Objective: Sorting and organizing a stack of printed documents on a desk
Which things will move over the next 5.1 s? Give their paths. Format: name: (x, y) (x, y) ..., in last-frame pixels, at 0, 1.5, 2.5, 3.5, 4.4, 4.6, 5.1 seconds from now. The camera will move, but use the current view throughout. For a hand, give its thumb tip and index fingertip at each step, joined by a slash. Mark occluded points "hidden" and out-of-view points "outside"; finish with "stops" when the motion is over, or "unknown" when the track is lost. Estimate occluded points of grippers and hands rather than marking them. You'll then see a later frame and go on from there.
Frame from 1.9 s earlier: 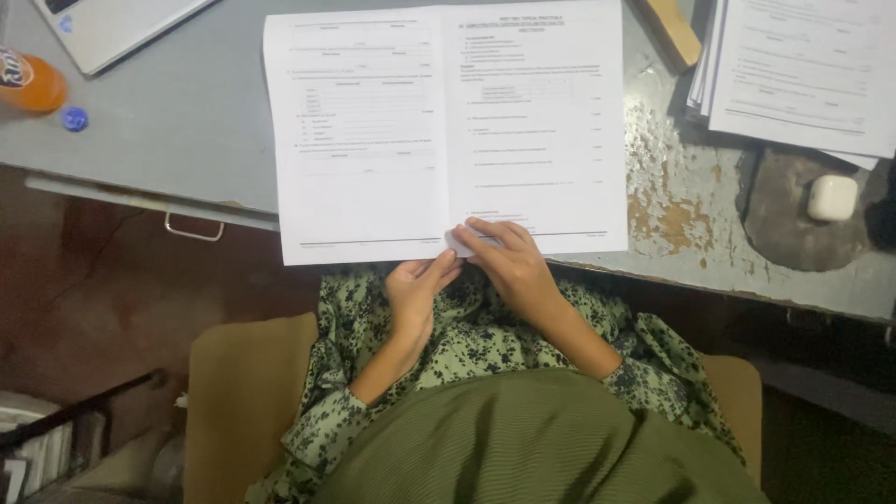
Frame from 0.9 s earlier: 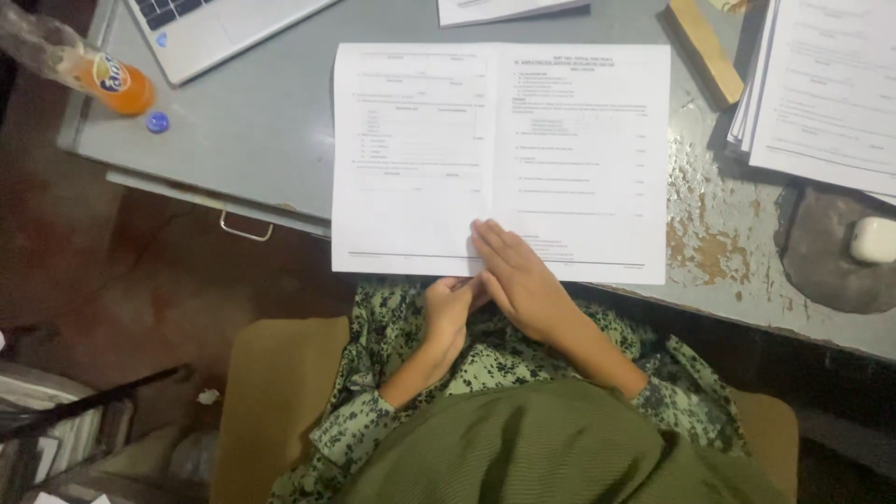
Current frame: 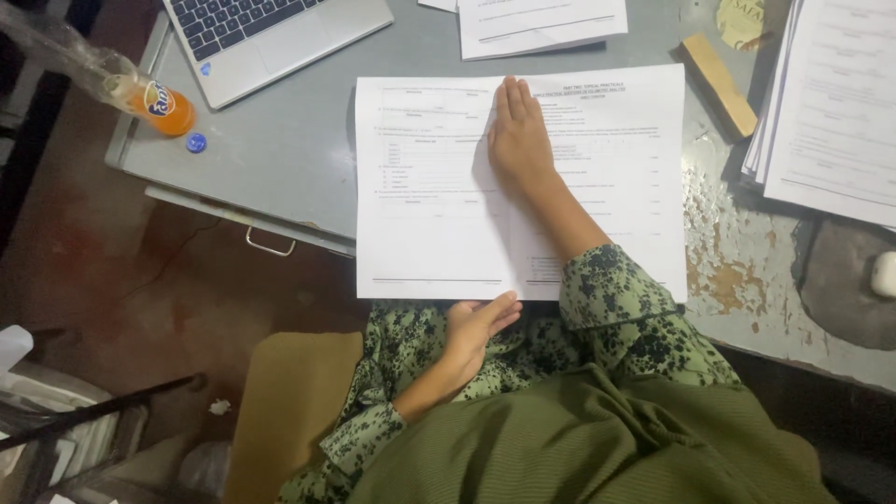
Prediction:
folded printed exam paper: (518, 186) (521, 185) (522, 186) (519, 198) (451, 207) (450, 200) (449, 192)
left hand: (512, 298)/(513, 299) (497, 132)/(496, 84) (420, 114)/(381, 79) (436, 110)/(437, 83) (506, 136)/(506, 108) (506, 138)/(519, 113) (505, 140)/(515, 118)
right hand: (496, 123)/(501, 84) (499, 124)/(508, 78) (648, 106)/(688, 60) (594, 135)/(614, 106) (555, 141)/(545, 133) (533, 119)/(525, 116) (542, 125)/(542, 116)

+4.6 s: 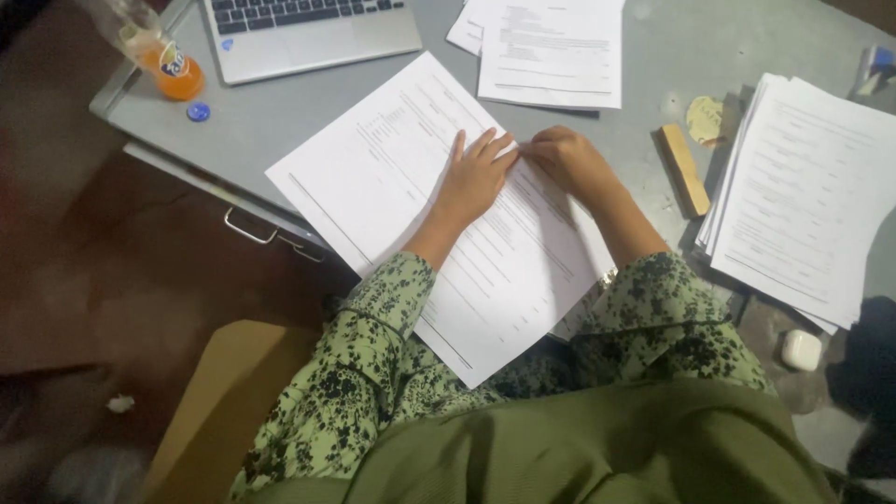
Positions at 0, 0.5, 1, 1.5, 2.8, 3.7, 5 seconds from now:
folded printed exam paper: (442, 218) (441, 212) (438, 211) (438, 211) (452, 237) (430, 226) (452, 264)
left hand: (504, 173)/(520, 153) (504, 174)/(516, 157) (500, 173)/(523, 153) (498, 173)/(522, 151) (519, 199)/(525, 172) (512, 200)/(518, 176) (519, 220)/(517, 188)
right hand: (532, 161)/(526, 157) (536, 169)/(537, 161) (566, 201)/(567, 194) (606, 248)/(610, 245) (516, 151)/(518, 145) (457, 76)/(457, 84) (579, 274)/(609, 260)

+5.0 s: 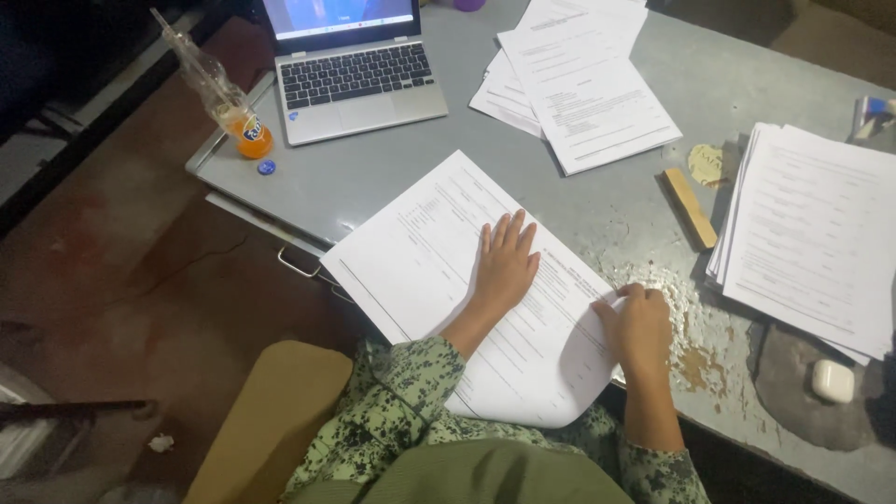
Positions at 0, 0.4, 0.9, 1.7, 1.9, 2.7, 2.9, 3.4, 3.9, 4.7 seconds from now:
folded printed exam paper: (476, 297) (476, 299) (476, 300) (483, 305) (541, 331) (709, 227) (607, 251) (580, 244) (574, 248) (575, 251)
left hand: (537, 254)/(534, 227) (536, 259)/(533, 230) (535, 261)/(532, 233) (501, 237)/(532, 208) (461, 196)/(470, 193) (513, 251)/(509, 250) (511, 293)/(511, 288) (502, 308)/(497, 298) (493, 310)/(492, 308) (524, 263)/(510, 219)
right hand: (596, 307)/(625, 293) (588, 324)/(625, 313) (589, 322)/(627, 308) (625, 330)/(622, 323) (688, 330)/(698, 326) (641, 303)/(612, 290) (520, 317)/(504, 307) (506, 321)/(504, 312) (511, 325)/(505, 310) (511, 327)/(503, 312)

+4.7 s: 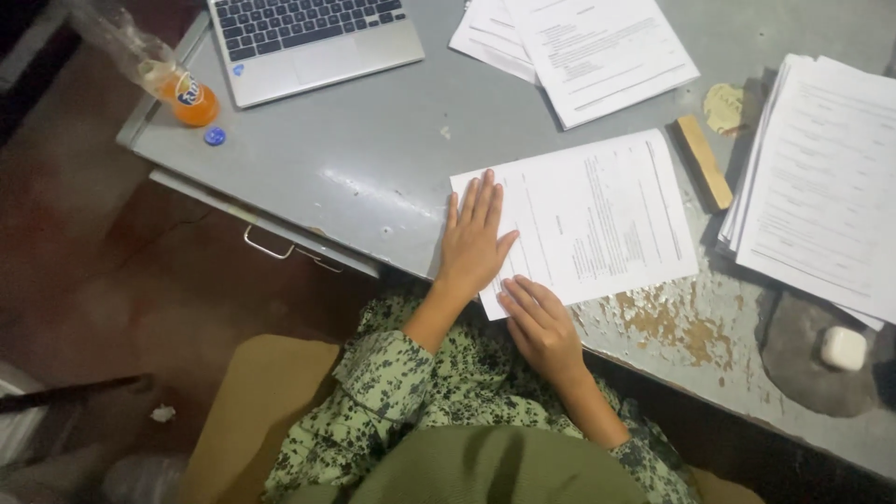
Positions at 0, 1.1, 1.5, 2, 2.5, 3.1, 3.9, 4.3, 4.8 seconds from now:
folded printed exam paper: (574, 221) (577, 220) (576, 222) (572, 225) (571, 229) (570, 232) (570, 236) (563, 236) (498, 228)
left hand: (517, 234)/(500, 186) (507, 237)/(501, 182) (505, 238)/(500, 189) (493, 234)/(491, 188) (468, 247)/(458, 213) (466, 250)/(475, 214) (524, 217)/(504, 169) (528, 227)/(512, 181) (507, 173)/(499, 138)
right hand: (504, 309)/(495, 295) (499, 213)/(496, 170) (497, 213)/(492, 170) (494, 209)/(491, 171) (471, 225)/(468, 189) (469, 225)/(476, 182) (539, 199)/(542, 165) (626, 180)/(644, 155) (562, 240)/(599, 220)

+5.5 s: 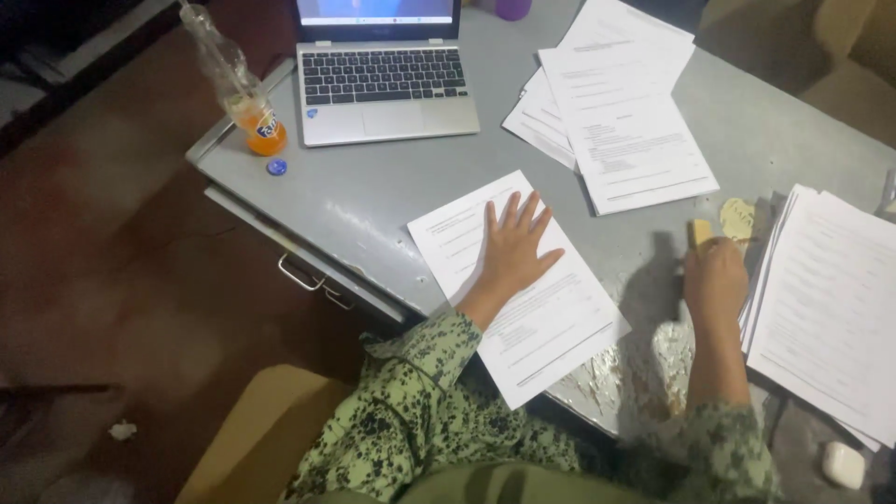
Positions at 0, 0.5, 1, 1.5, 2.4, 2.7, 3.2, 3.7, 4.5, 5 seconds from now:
folded printed exam paper: (518, 287) (514, 286) (506, 280) (510, 306) (516, 322) (521, 316) (519, 324) (495, 274) (471, 280) (476, 281)
wooden block: (703, 249) (694, 285) (683, 326) (672, 373) hidden hidden (650, 381) (596, 353) (536, 341) (541, 314)
left hand: (562, 248)/(548, 206) (534, 236)/(538, 205) (549, 245)/(539, 207) (562, 278)/(548, 229) (544, 272)/(547, 242) (557, 273)/(550, 237) (574, 304)/(566, 245) (536, 310)/(582, 286) (525, 402)/(525, 373) (521, 388)/(523, 388)
right hand: (692, 254)/(702, 248) (559, 219)/(541, 204) (599, 291)/(580, 272) (663, 388)/(644, 357) (561, 243)/(546, 225) (624, 374)/(608, 344) (644, 402)/(654, 360) (588, 360)/(589, 334) (526, 360)/(519, 326) (535, 330)/(525, 299)

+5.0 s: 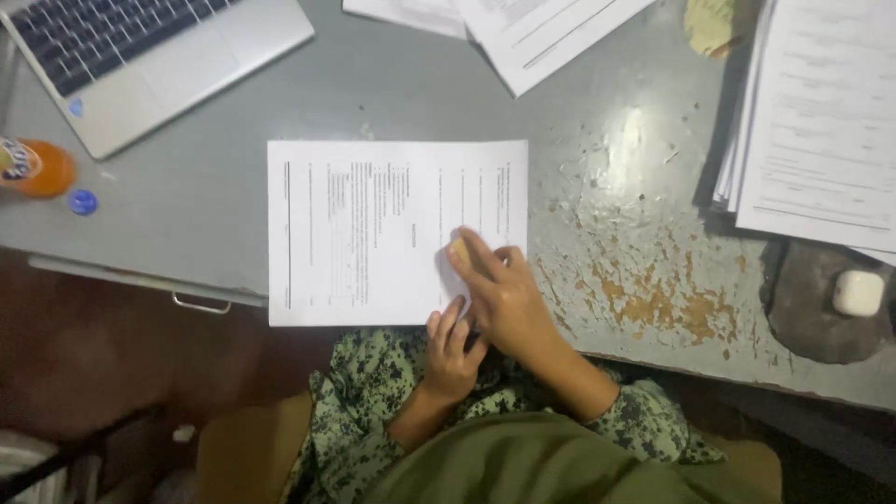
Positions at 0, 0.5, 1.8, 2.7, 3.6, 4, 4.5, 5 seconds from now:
folded printed exam paper: (398, 232) (398, 235) (399, 245) (354, 209) outside (883, 110) stops
wooden block: (469, 266) (502, 121) (591, 129) (653, 182) (653, 182) (653, 182) (680, 123) (706, 119)
left hand: (487, 331)/(490, 328) (485, 333)/(497, 321) (482, 329)/(487, 320) (315, 328)/(321, 341) (427, 314)/(433, 289) (426, 313)/(431, 289) (514, 235)/(509, 215) (582, 68)/outside
right hand: (474, 277)/(449, 249) (508, 139)/(486, 113) (584, 151)/(573, 113) (615, 320)/(596, 250) (857, 220)/(881, 206) (809, 186)/outside (651, 142)/(644, 110) (638, 127)/(642, 80)

